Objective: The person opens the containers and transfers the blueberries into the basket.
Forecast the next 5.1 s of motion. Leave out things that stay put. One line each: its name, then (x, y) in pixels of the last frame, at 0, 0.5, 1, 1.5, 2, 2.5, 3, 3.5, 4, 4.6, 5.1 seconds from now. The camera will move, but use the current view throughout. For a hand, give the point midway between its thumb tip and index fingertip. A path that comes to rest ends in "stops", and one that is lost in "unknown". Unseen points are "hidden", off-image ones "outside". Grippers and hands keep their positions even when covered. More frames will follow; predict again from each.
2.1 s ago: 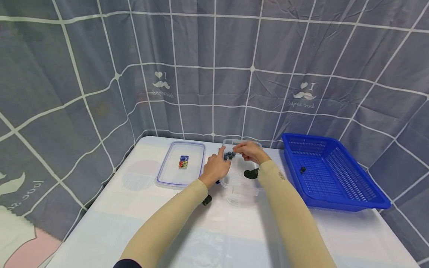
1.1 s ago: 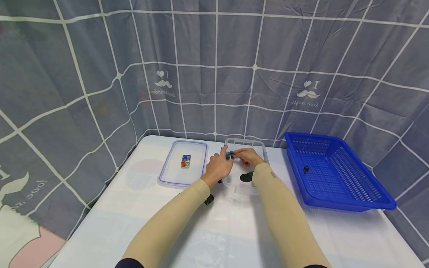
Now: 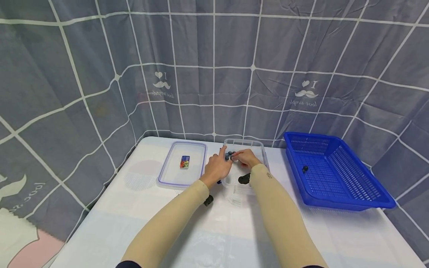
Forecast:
blueberry: (231, 157) (231, 156) (232, 149) (239, 141) (257, 138) (276, 142) (296, 150) (305, 162) (307, 171) stops
right hand: (229, 158) (229, 156) (230, 149) (237, 141) (256, 137) (275, 142) (294, 150) (304, 162) (307, 170) (299, 155) (284, 142)

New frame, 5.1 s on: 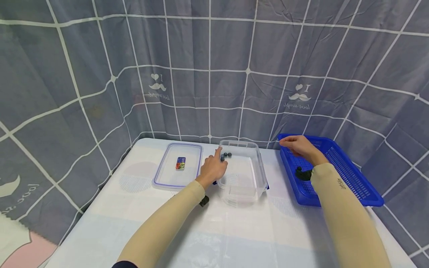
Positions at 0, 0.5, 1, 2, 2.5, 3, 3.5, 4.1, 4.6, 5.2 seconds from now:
right hand: (278, 143) (263, 138) (244, 140) (230, 148) (229, 151) (228, 154) (226, 155) (226, 156) (227, 155) (228, 149)

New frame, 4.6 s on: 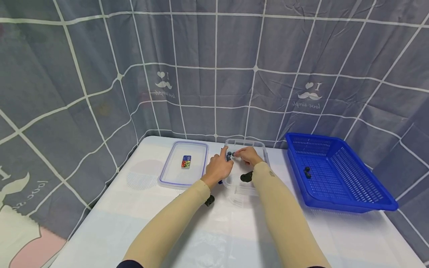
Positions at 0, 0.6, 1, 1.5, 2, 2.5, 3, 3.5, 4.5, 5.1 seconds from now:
blueberry: (233, 154) (235, 148) (238, 143) (245, 140) (260, 139) (277, 143) (294, 149) (304, 159) (307, 174) (307, 174)
right hand: (232, 155) (234, 148) (236, 144) (244, 139) (259, 138) (277, 142) (293, 149) (303, 159) (305, 163) (288, 147)

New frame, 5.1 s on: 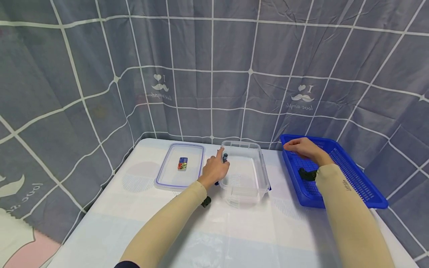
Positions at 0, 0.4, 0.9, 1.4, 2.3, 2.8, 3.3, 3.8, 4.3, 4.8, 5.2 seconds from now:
blueberry: (225, 159) (225, 159) (225, 159) (225, 159) (225, 159) (225, 159) (227, 160) (227, 159) (227, 160) (229, 153) (237, 146)
right hand: (283, 148) (268, 146) (245, 146) (232, 151) (225, 159) (224, 161) (224, 161) (224, 161) (224, 161) (229, 153) (236, 146)

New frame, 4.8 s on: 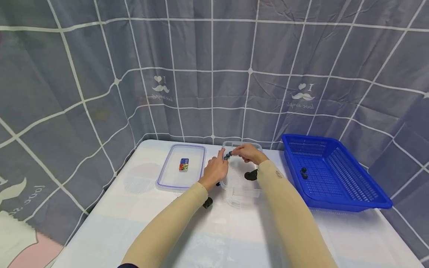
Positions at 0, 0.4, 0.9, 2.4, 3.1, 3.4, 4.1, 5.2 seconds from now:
blueberry: (230, 153) (238, 146) (259, 140) (308, 165) (310, 172) stops
right hand: (230, 153) (237, 146) (259, 140) (312, 168) (302, 159) (289, 148) (263, 141) (232, 148)

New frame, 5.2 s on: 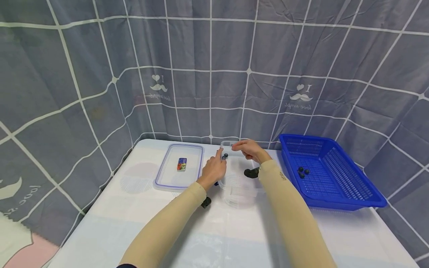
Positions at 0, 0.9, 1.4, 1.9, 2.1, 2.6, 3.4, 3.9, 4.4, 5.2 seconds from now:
blueberry: (224, 157) (224, 157) (224, 157) (224, 158) (224, 158) (225, 159) (232, 153) (242, 146) (256, 143) (287, 147)
right hand: (230, 148) (224, 157) (223, 158) (223, 159) (224, 159) (224, 160) (230, 152) (240, 147) (256, 143) (286, 147)

